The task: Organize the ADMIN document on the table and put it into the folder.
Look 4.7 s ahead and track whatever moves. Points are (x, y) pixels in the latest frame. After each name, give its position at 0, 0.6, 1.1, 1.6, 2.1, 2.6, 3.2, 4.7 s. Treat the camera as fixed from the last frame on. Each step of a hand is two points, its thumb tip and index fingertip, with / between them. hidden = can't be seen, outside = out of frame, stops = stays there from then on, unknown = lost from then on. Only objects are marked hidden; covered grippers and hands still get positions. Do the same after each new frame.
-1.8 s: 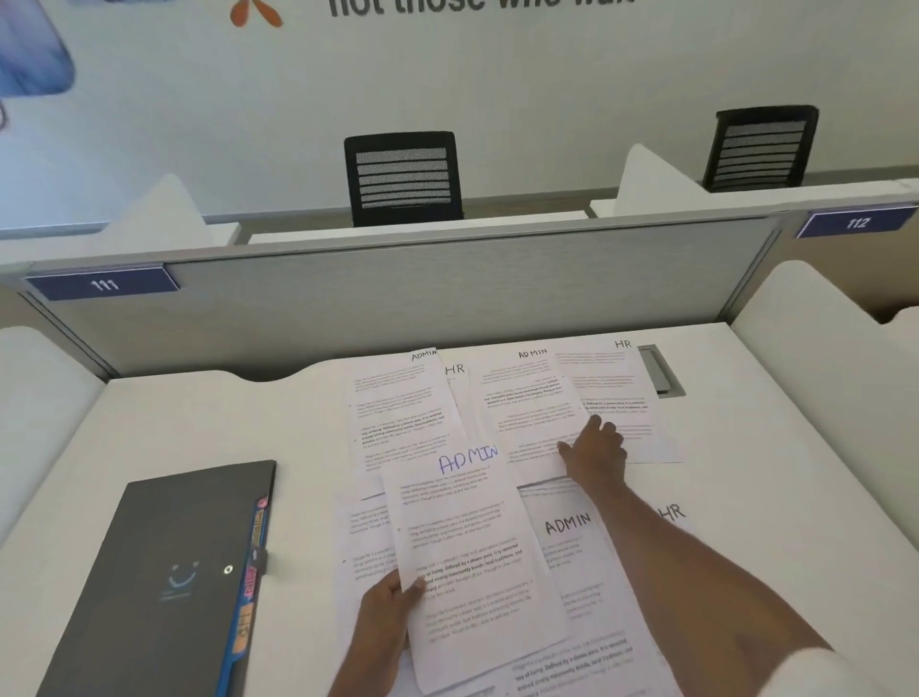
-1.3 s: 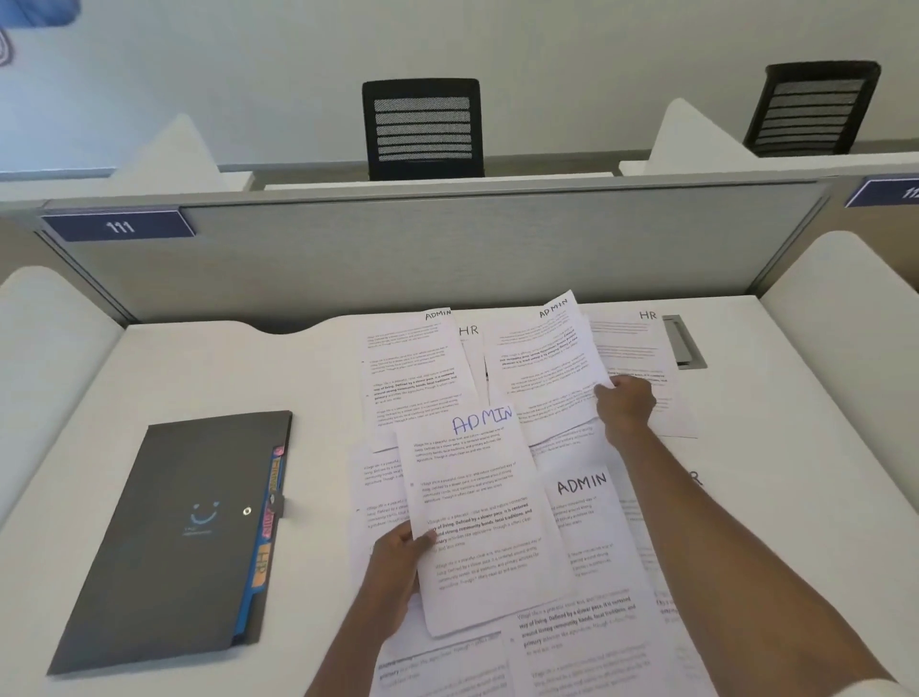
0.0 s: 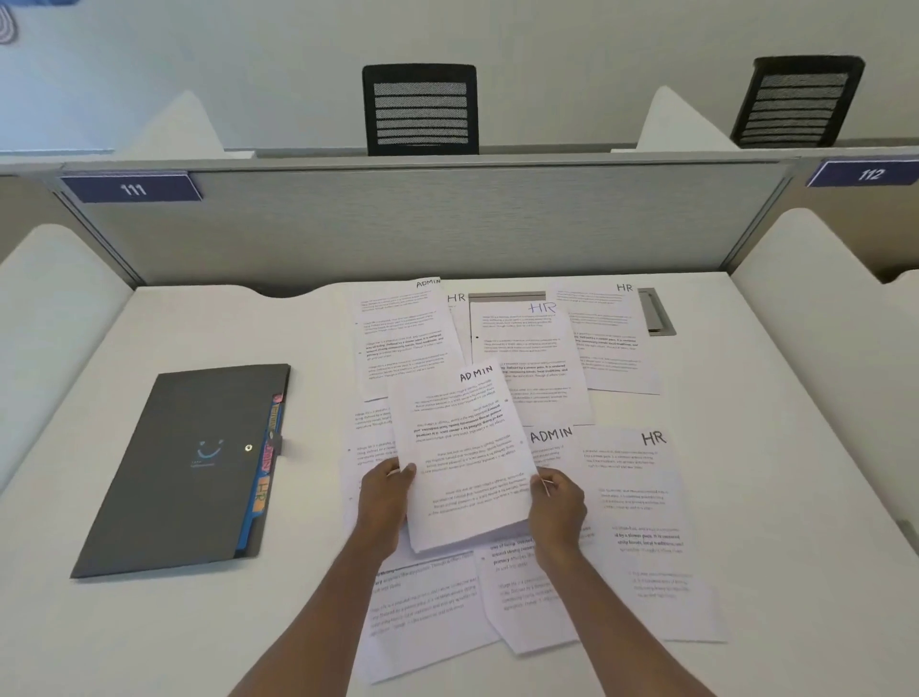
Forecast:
sheet with black ADMIN heading: (462, 453) (462, 467) (467, 507) (464, 509) (443, 517) hidden hidden hidden
sheet with black ADMIN heading: (526, 553) (526, 553) (559, 538) (575, 522) (530, 442) (475, 505) (491, 507) (607, 509)
sheet with black ADMIN heading: (373, 438) (373, 438) (373, 438) (373, 438) (373, 438) (373, 438) (373, 438) (506, 480)
left hand: (409, 466)/(418, 464) (404, 489)/(409, 477) (409, 525)/(415, 513) (403, 527)/(411, 514) (408, 524)/(421, 523) (414, 523)/(426, 512) (411, 528)/(428, 509) (535, 570)/(549, 520)
right hand: (537, 481)/(533, 476) (559, 499)/(598, 479) (553, 522)/(599, 501) (607, 472)/(607, 472) (598, 425)/(592, 422) (534, 491)/(537, 490) (533, 493)/(526, 486) (598, 502)/(592, 489)

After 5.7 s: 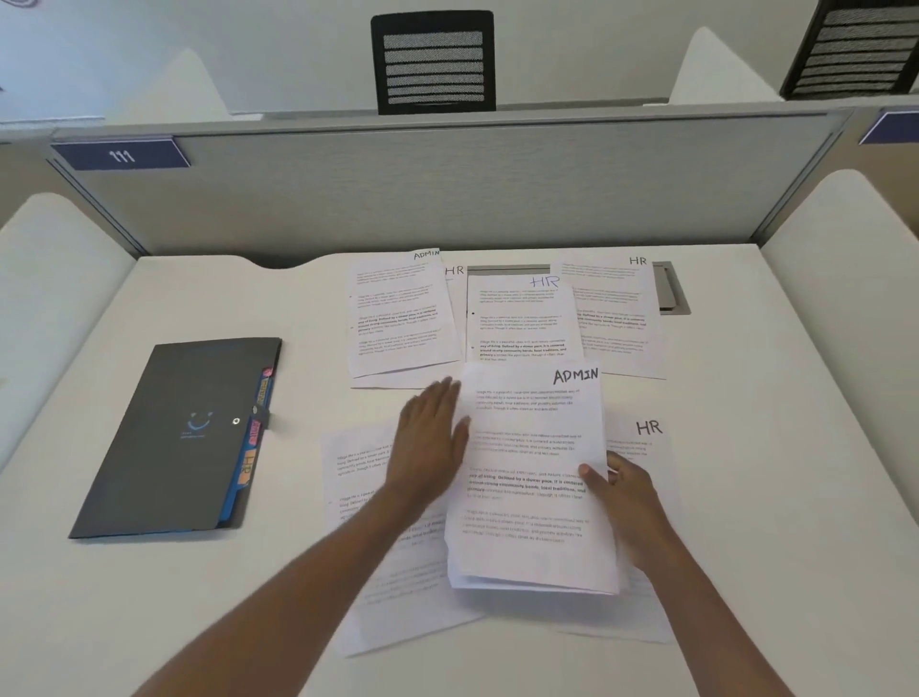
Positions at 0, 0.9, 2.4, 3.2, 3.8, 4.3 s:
sheet with black ADMIN heading: (528, 471) (520, 426) hidden hidden hidden hidden
sheet with black ADMIN heading: (401, 310) (408, 295) (516, 451) (430, 434) (447, 435) (475, 411)
left hand: (460, 413)/(449, 380) (414, 353)/(414, 326) (453, 439)/(424, 422) (399, 428)/(405, 408) (417, 454)/(413, 435) (404, 484)/(413, 470)
right hand: (582, 466)/(577, 454) (568, 426)/(564, 420) (568, 453)/(560, 439) (472, 425)/(475, 411) (472, 454)/(483, 432) (489, 443)/(496, 432)

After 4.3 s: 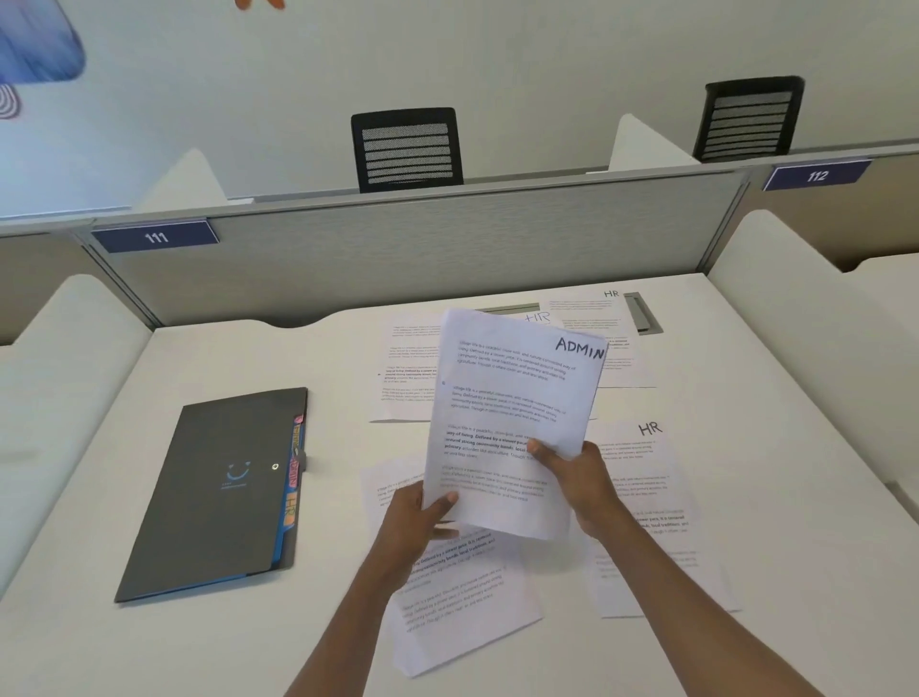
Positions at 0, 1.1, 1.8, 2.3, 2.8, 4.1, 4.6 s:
dark gray folder with smiley: (221, 487) (221, 487) (221, 487) (221, 487) (221, 487) (213, 489) (197, 490)
sheet with black ADMIN heading: (511, 420) (468, 412) (445, 418) (445, 420) (433, 430) (347, 486) (351, 479)
left hand: (457, 493)/(461, 481) (385, 483)/(383, 476) (358, 484)/(353, 460) (343, 503)/(346, 500) (348, 495)/(356, 495) (269, 495)/(262, 443) (267, 522)/(224, 472)
right hand: (528, 445)/(530, 438) (482, 437)/(489, 434) (458, 443)/(466, 439) (455, 444)/(466, 442) (450, 451)/(459, 448) (381, 488)/(382, 476) (383, 485)/(384, 475)

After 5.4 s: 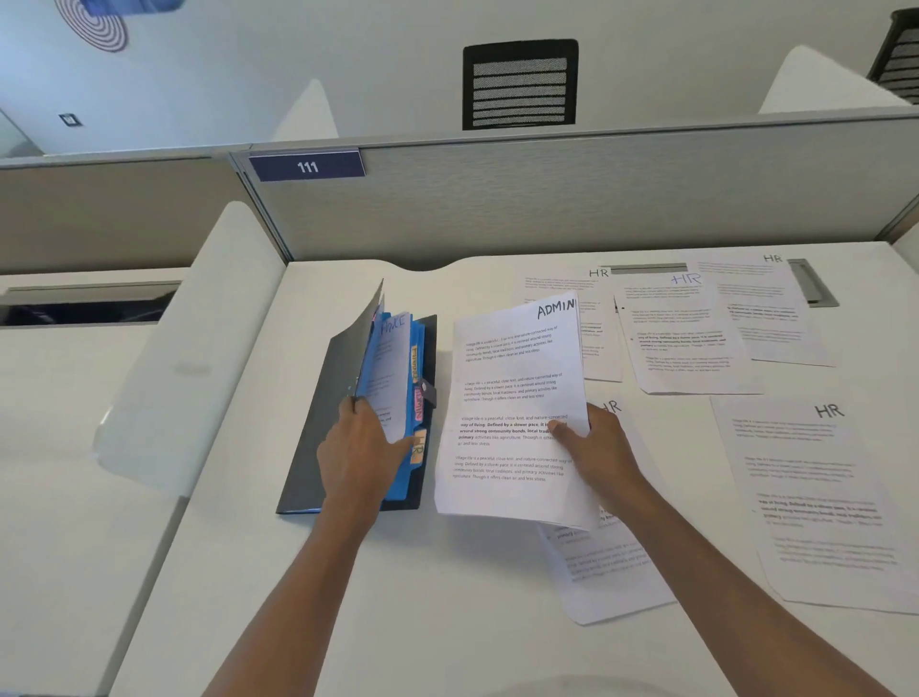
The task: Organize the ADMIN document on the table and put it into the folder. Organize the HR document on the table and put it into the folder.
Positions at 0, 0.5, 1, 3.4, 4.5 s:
dark gray folder with smiley: (342, 410) (345, 410) (356, 412) (392, 409) (373, 422)
sheet with black ADMIN heading: (517, 411) (516, 407) (498, 368) (445, 380) hidden
left hand: (412, 438)/(369, 410) (404, 437)/(375, 405) (378, 438)/(399, 384) (435, 419)/(422, 394) (424, 461)/(416, 447)
right hand: (552, 421)/(550, 407) (553, 417)/(550, 405) (538, 379)/(535, 363) (436, 415)/(435, 410) (514, 468)/(504, 447)

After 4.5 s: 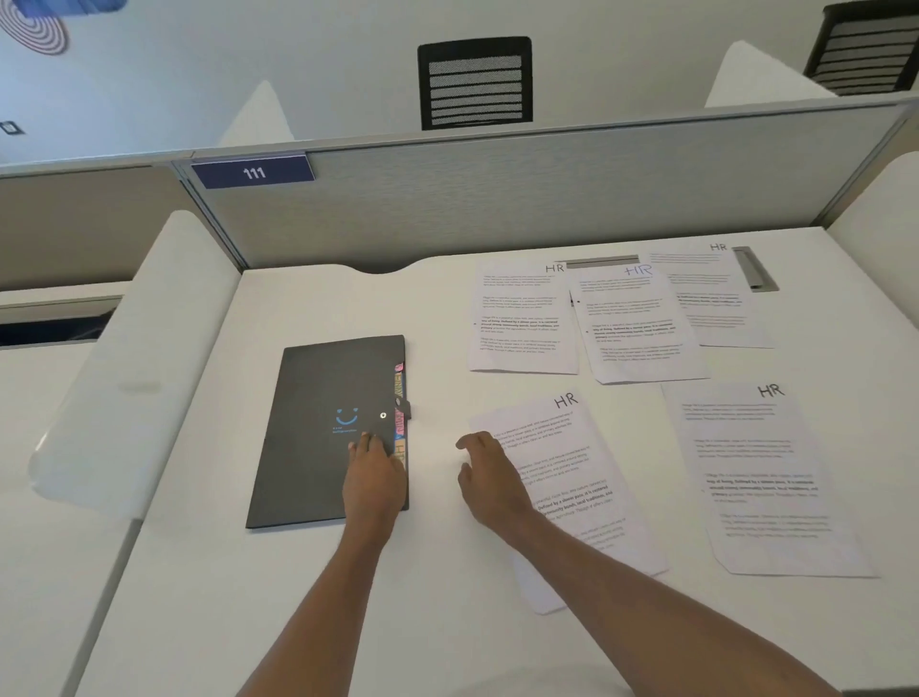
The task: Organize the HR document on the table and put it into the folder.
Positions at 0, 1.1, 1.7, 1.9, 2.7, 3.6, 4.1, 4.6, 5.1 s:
sheet with black HR heading: (567, 489) (610, 495) (640, 486) (688, 466) (863, 478) (892, 484) (887, 485) (884, 433) (738, 385)
left hand: (386, 465)/(379, 451) (572, 501)/(557, 463) (570, 485)/(549, 448) (565, 456)/(526, 432) (695, 463)/(692, 451) (736, 473)/(691, 444) (714, 455)/(674, 435) (725, 434)/(718, 433) (615, 416)/(627, 421)
right hand: (473, 465)/(464, 446) (599, 466)/(614, 445) (635, 464)/(627, 460) (682, 446)/(677, 443) (834, 474)/(842, 479) (818, 476)/(830, 470) (831, 473)/(830, 468) (836, 439)/(834, 438) (750, 344)/(771, 345)

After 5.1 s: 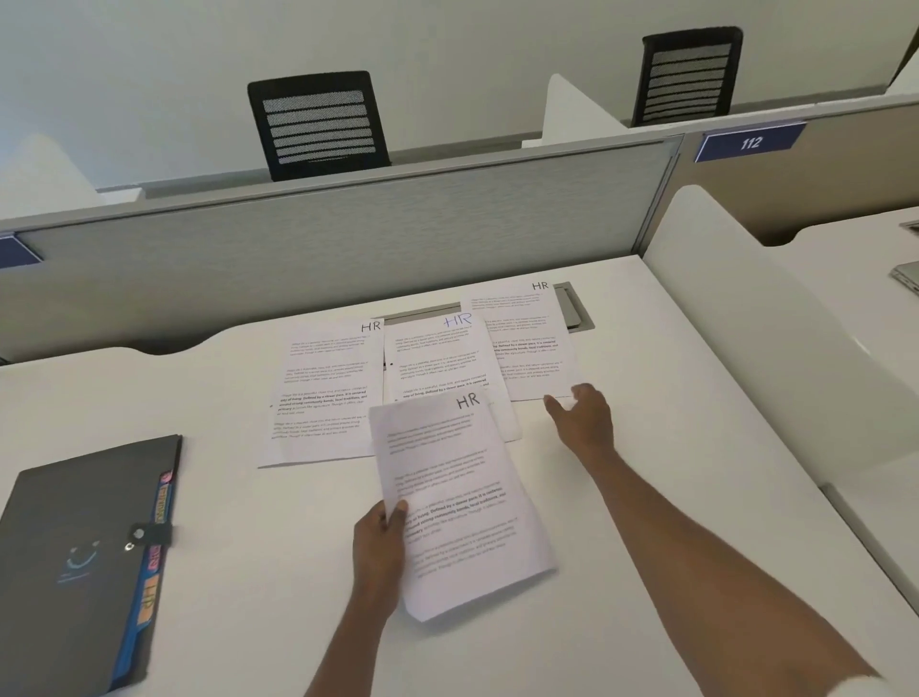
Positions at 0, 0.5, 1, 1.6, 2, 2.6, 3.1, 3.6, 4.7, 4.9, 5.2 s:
sheet with black HR heading: (457, 496) (461, 499) (461, 500) (445, 533) hidden hidden hidden hidden hidden hidden hidden
sheet with black HR heading: (521, 339) (520, 337) (530, 315) (491, 439) (465, 506) (372, 517) (373, 529) (373, 536) hidden hidden hidden
sheet with blue HR heading: (445, 366) (445, 366) (445, 366) (445, 366) (445, 366) (445, 366) (446, 377) (461, 351) (375, 532) (394, 523) (450, 483)
left hand: (403, 507)/(416, 511) (404, 507)/(418, 511) (405, 504)/(417, 514) (402, 513)/(414, 523) (411, 522)/(415, 523) (302, 543)/(311, 533) (302, 554)/(304, 569) (303, 561)/(309, 570) (312, 571)/(318, 553) (324, 556)/(331, 537) (356, 500)/(355, 487)
right hand: (547, 400)/(572, 396) (526, 380)/(578, 365) (572, 349)/(575, 344) (545, 497)/(551, 490) (520, 563)/(525, 557) (472, 447)/(497, 440) (467, 434)/(507, 419) (476, 421)/(493, 407) (443, 572)/(472, 557) (462, 517)/(468, 535) (505, 520)/(498, 515)

